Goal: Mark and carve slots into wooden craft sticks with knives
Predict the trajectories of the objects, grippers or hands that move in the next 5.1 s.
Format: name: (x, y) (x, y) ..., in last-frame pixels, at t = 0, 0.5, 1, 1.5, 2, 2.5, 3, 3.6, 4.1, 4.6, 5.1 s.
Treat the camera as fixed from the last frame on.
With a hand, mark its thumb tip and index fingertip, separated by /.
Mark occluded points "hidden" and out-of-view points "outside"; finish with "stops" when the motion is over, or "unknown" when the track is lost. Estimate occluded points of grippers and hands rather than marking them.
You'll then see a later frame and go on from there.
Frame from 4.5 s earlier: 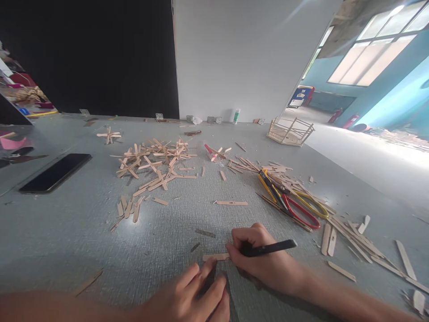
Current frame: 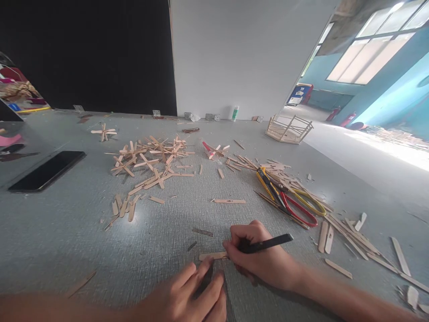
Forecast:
left hand: (213, 306)/(220, 293) (213, 303)/(221, 292) (212, 299)/(219, 291) (212, 295)/(220, 291) (212, 293)/(220, 289) (212, 296)/(221, 290) (214, 298)/(220, 289) (214, 304)/(220, 292) (214, 300)/(221, 288) (210, 301)/(221, 287) (210, 299)/(220, 289)

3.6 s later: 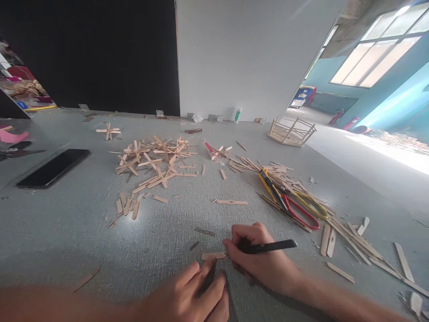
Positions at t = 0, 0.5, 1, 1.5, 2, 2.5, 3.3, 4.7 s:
black pen: (264, 248) (261, 247) (261, 249) (260, 244) (259, 245) (261, 245) (257, 246) (263, 229)
right hand: (224, 243)/(243, 257) (222, 244)/(240, 259) (227, 244)/(245, 256) (221, 244)/(240, 256) (221, 242)/(239, 257) (224, 242)/(241, 257) (218, 245)/(240, 260) (224, 231)/(245, 242)

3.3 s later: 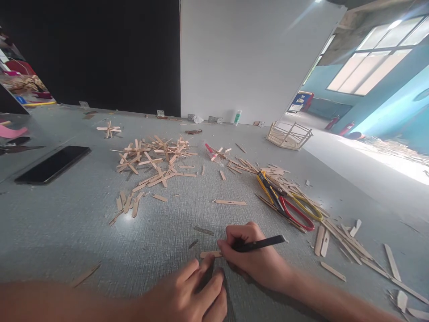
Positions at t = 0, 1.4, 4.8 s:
black pen: (255, 245) (261, 228) (204, 211)
yellow and black utility knife: (269, 191) (269, 191) (271, 214)
right hand: (217, 243)/(238, 258) (223, 230)/(243, 241) (257, 198)/(241, 202)

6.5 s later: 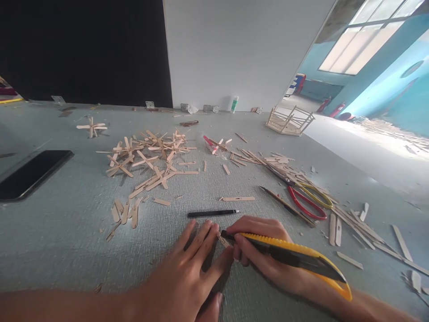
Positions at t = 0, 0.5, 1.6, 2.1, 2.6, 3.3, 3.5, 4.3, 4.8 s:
yellow and black utility knife: (290, 255) (288, 255) (285, 249) (291, 266) (295, 265) (290, 252) (288, 250) (286, 272) (294, 272)
left hand: (211, 287)/(235, 248) (204, 284)/(232, 249) (229, 293)/(234, 247) (226, 295)/(230, 253) (228, 293)/(230, 252) (227, 298)/(231, 250) (228, 297)/(231, 250) (230, 303)/(228, 243) (228, 296)/(232, 261)
right hand: (236, 237)/(226, 241) (235, 238)/(228, 243) (225, 229)/(236, 246) (225, 233)/(239, 249) (228, 235)/(245, 252) (226, 228)/(236, 247) (224, 228)/(235, 245) (221, 238)/(235, 251) (225, 238)/(238, 252)

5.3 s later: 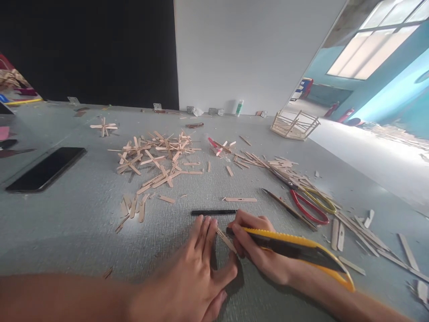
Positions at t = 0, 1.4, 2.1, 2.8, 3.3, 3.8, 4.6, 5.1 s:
yellow and black utility knife: (294, 250) (286, 249) (296, 259) (288, 251) (285, 251) (286, 256) (293, 253) (290, 251)
left hand: (228, 292)/(234, 255) (224, 289)/(236, 255) (227, 301)/(234, 259) (219, 287)/(236, 250) (218, 287)/(234, 257) (221, 286)/(237, 246) (218, 284)/(232, 247) (222, 289)/(237, 242)
right hand: (232, 222)/(242, 243) (227, 224)/(238, 241) (230, 232)/(248, 248) (230, 228)/(234, 242) (226, 229)/(232, 241) (226, 225)/(235, 242) (229, 228)/(245, 245) (229, 225)/(233, 239)

